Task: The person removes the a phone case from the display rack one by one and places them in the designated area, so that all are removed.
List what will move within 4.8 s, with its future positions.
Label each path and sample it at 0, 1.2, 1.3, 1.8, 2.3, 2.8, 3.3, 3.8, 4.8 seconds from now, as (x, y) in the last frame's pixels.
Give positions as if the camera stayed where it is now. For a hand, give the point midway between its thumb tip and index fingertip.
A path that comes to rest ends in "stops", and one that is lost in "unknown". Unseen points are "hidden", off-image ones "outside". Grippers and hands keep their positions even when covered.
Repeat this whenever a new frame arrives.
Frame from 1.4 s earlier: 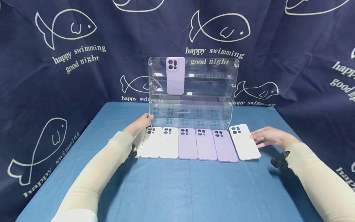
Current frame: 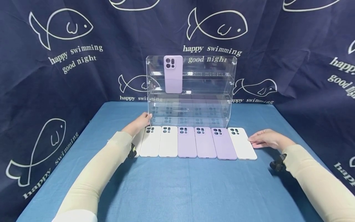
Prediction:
right hand: (252, 141) (253, 140) (253, 140) (254, 135) (254, 127) (253, 112) (246, 109) (239, 103) (231, 88)

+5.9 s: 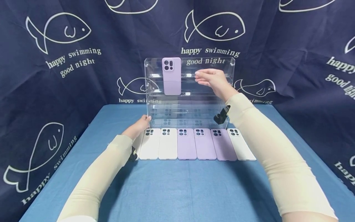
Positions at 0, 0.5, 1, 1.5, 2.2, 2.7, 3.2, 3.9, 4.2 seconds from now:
purple phone case: (172, 76) (172, 76) (172, 76) (172, 77) (172, 77) (173, 76) (176, 68) (179, 56) (183, 52)
right hand: (200, 73) (190, 68) (185, 71) (183, 75) (183, 76) (183, 77) (186, 70) (188, 58) (191, 54)

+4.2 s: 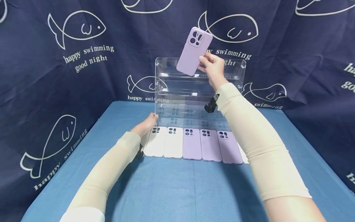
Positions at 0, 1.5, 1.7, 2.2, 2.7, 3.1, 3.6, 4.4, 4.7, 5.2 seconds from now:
purple phone case: (194, 52) (201, 67) (203, 68) (202, 74) (205, 81) (216, 85) (235, 91) (261, 107) (267, 116) (272, 131)
right hand: (202, 55) (210, 68) (213, 69) (213, 74) (216, 79) (228, 84) (246, 91) (274, 106) (280, 115) (281, 130)

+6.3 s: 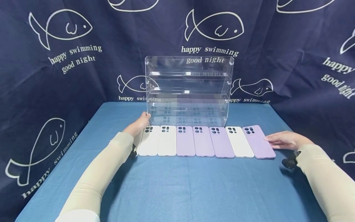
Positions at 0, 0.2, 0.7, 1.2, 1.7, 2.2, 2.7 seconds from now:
right hand: (268, 140) (268, 140) (268, 141) (267, 141) (268, 142) (268, 141) (265, 127)

